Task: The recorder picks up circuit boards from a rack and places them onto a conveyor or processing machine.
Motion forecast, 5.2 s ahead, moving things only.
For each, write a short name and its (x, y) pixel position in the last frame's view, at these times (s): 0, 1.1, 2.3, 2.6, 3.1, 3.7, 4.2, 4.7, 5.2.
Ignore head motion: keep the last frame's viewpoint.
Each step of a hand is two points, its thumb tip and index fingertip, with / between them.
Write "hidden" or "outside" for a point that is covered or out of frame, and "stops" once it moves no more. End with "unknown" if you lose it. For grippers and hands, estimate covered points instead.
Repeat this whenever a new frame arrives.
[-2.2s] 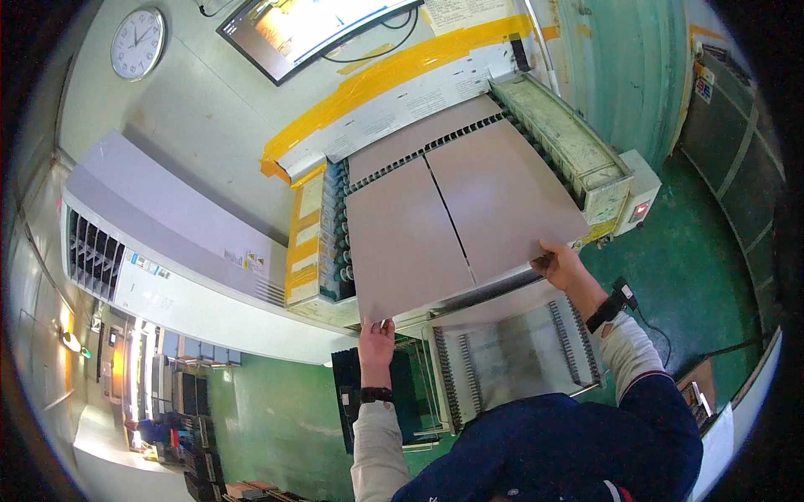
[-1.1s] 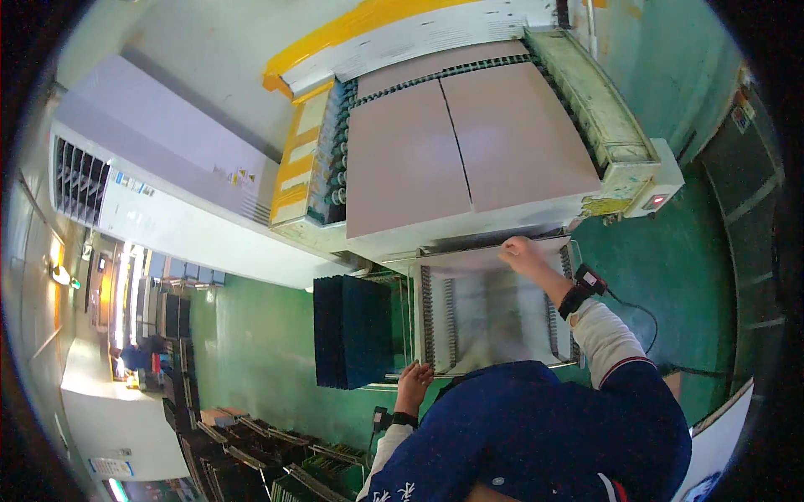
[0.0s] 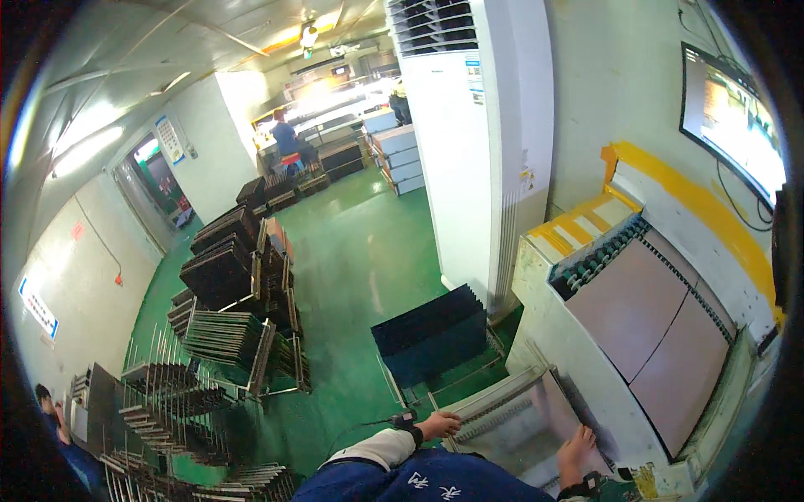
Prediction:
copper-colored circuit board: (565, 424) (586, 405) (556, 418) (556, 418) (564, 419) stops
blue circuit board: hidden (614, 374) (604, 425) (605, 442) (611, 445) (613, 445) (615, 442) (618, 441) (611, 450)
left hand: (458, 422)/(461, 419) (461, 416)/(461, 415) (466, 426)/(470, 428) (466, 424)/(469, 430) (474, 426)/(479, 433) (477, 424)/(483, 430) (479, 422)/(484, 426) (480, 424)/(487, 421) (478, 409)/(484, 408)
right hand: (571, 442)/(584, 426) (618, 429)/(628, 431) (575, 458)/(575, 456) (559, 482)/(549, 479) (536, 494)/(522, 484) (541, 493)/(526, 484) (547, 490)/(532, 483) (554, 488)/(538, 480) (570, 500)/(561, 492)

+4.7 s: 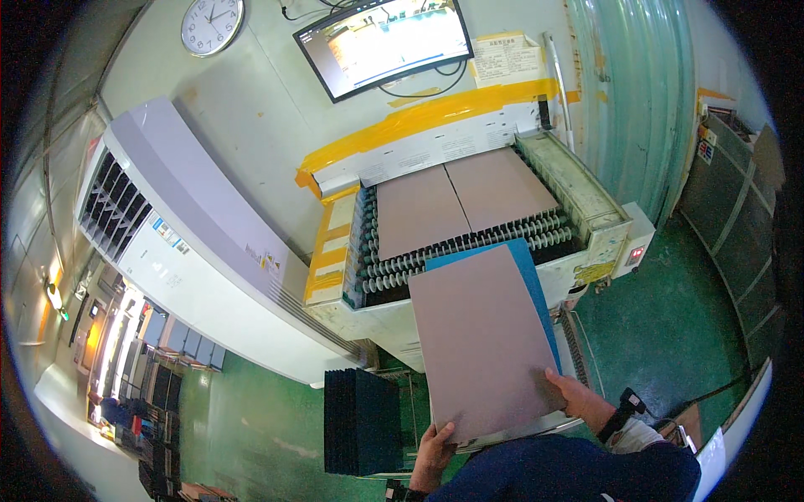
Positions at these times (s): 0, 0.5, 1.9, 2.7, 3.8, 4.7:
copper-colored circuit board: (484, 341) (484, 343) (448, 305) (448, 292) (446, 282) (442, 276)
blue circuit board: (533, 301) (539, 308) (538, 281) (539, 272) (536, 262) (532, 255)
left hand: (451, 424)/(453, 416) (435, 422)/(437, 416) (397, 391)/(395, 383) (394, 378)/(393, 370) (391, 365)/(389, 358) (389, 356)/(387, 348)
right hand: (550, 370)/(536, 382) (572, 354)/(560, 361) (574, 334)/(568, 334) (574, 320)/(570, 322) (569, 306)/(564, 307) (565, 298)/(563, 299)

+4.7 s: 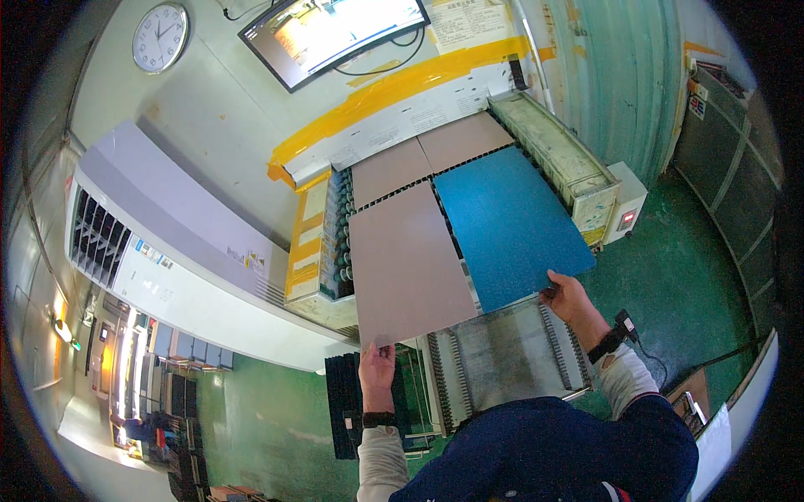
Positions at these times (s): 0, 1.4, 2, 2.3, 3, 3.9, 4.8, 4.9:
copper-colored circuit board: (407, 264) (404, 252) (389, 230) stops
blue circuit board: (511, 227) (505, 214) (502, 208) (501, 205) (497, 199) (497, 190) (464, 188) (464, 188)
left hand: (372, 345)/(370, 336) (368, 340)/(370, 331) (418, 390)/(422, 382) (445, 416)/(449, 415) (478, 427)/(475, 428) (494, 430)/(487, 431) (497, 433)/(495, 436) (497, 431)/(495, 434)
right hand: (551, 271)/(549, 273) (542, 257)/(541, 259) (537, 254)/(537, 260) (535, 253)/(536, 258) (532, 249)/(530, 256) (532, 237)/(528, 248) (483, 320)/(486, 325) (479, 316)/(483, 321)

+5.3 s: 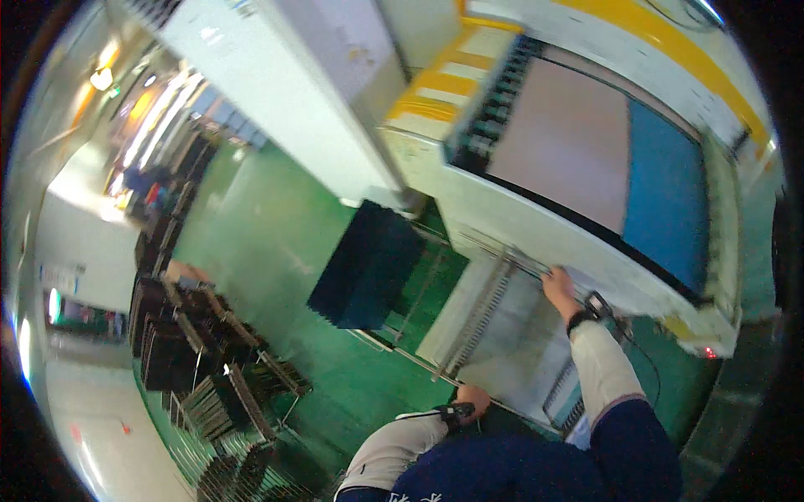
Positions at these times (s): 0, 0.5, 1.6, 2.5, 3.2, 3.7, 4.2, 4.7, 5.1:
slotted metal rack: (525, 341) (520, 341) (511, 336) (521, 337) (519, 344) (522, 344) (517, 344) (516, 348) (500, 350)
left hand: (501, 394)/(499, 393) (510, 392)/(509, 391) (497, 407)/(501, 403) (454, 422)/(452, 419) (418, 426)/(419, 424) (407, 419)/(408, 417) (450, 358)/(439, 342) (466, 337)/(458, 340) (439, 362)/(441, 365)
right hand: (546, 275)/(552, 271) (551, 271)/(556, 271) (547, 272)/(550, 267) (486, 386)/(480, 395) (492, 385)/(496, 389) (491, 390)/(498, 392) (565, 379)/(564, 375) (567, 351)/(571, 342) (510, 340)/(514, 327)

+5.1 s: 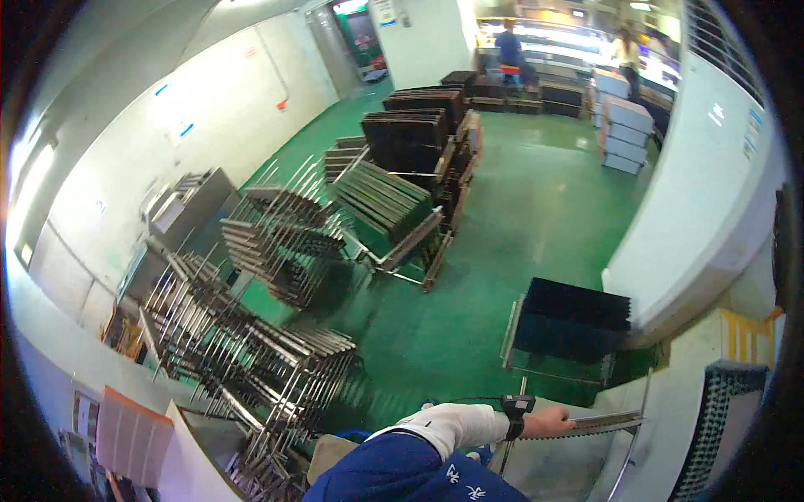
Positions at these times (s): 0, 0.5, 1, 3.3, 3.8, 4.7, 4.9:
slotted metal rack: (572, 464) (508, 382) (389, 317) (179, 284) (175, 278) stops
left hand: (573, 424)/(561, 425) (450, 351)/(445, 361) (307, 327)/(313, 340) (152, 339)/(147, 336) (160, 345)/(156, 343) (318, 356)/(318, 359) (328, 344)/(329, 347)
right hand: (564, 467)/(572, 467) (531, 409)/(544, 406) (486, 339)/(500, 335) (206, 251)/(208, 244) (227, 261)/(229, 258) (432, 350)/(436, 353) (447, 370)/(449, 375)

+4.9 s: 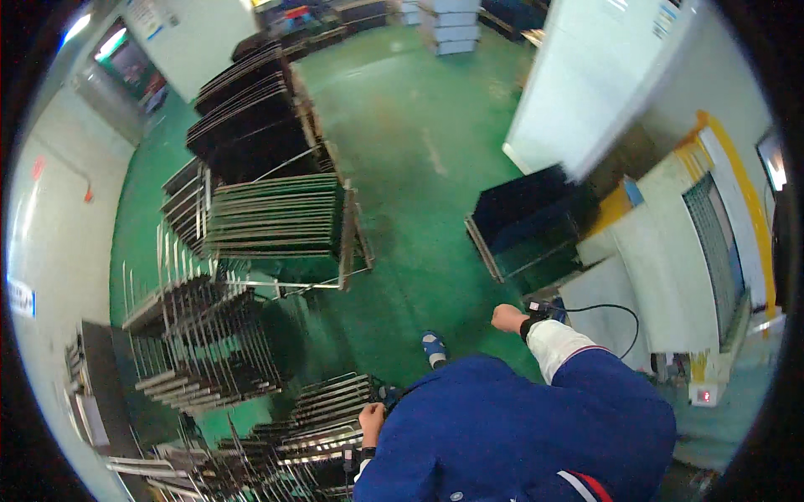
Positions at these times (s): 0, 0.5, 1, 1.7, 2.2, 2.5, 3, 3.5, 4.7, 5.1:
metal rack of green circuit boards: (279, 227) (279, 227) (279, 227) (279, 227) (283, 224) (290, 223) (328, 248) (394, 265) (576, 341) (616, 328)
left hand: (381, 406)/(382, 407) (360, 366)/(357, 366) (242, 296)/(245, 299) (212, 227)/(219, 238) (213, 212)/(220, 226) (217, 219)/(222, 230) (235, 240)/(242, 247) (307, 211)/(309, 226) (593, 236)/(589, 246) (614, 234)/(613, 244)
right hand: (499, 325)/(503, 326) (477, 328)/(480, 332) (430, 286)/(431, 288) (374, 222)/(385, 238) (369, 227)/(381, 243) (367, 224)/(375, 243) (416, 262)/(429, 281) (491, 308)/(490, 321) (550, 465)/(546, 453) (614, 437)/(608, 430)

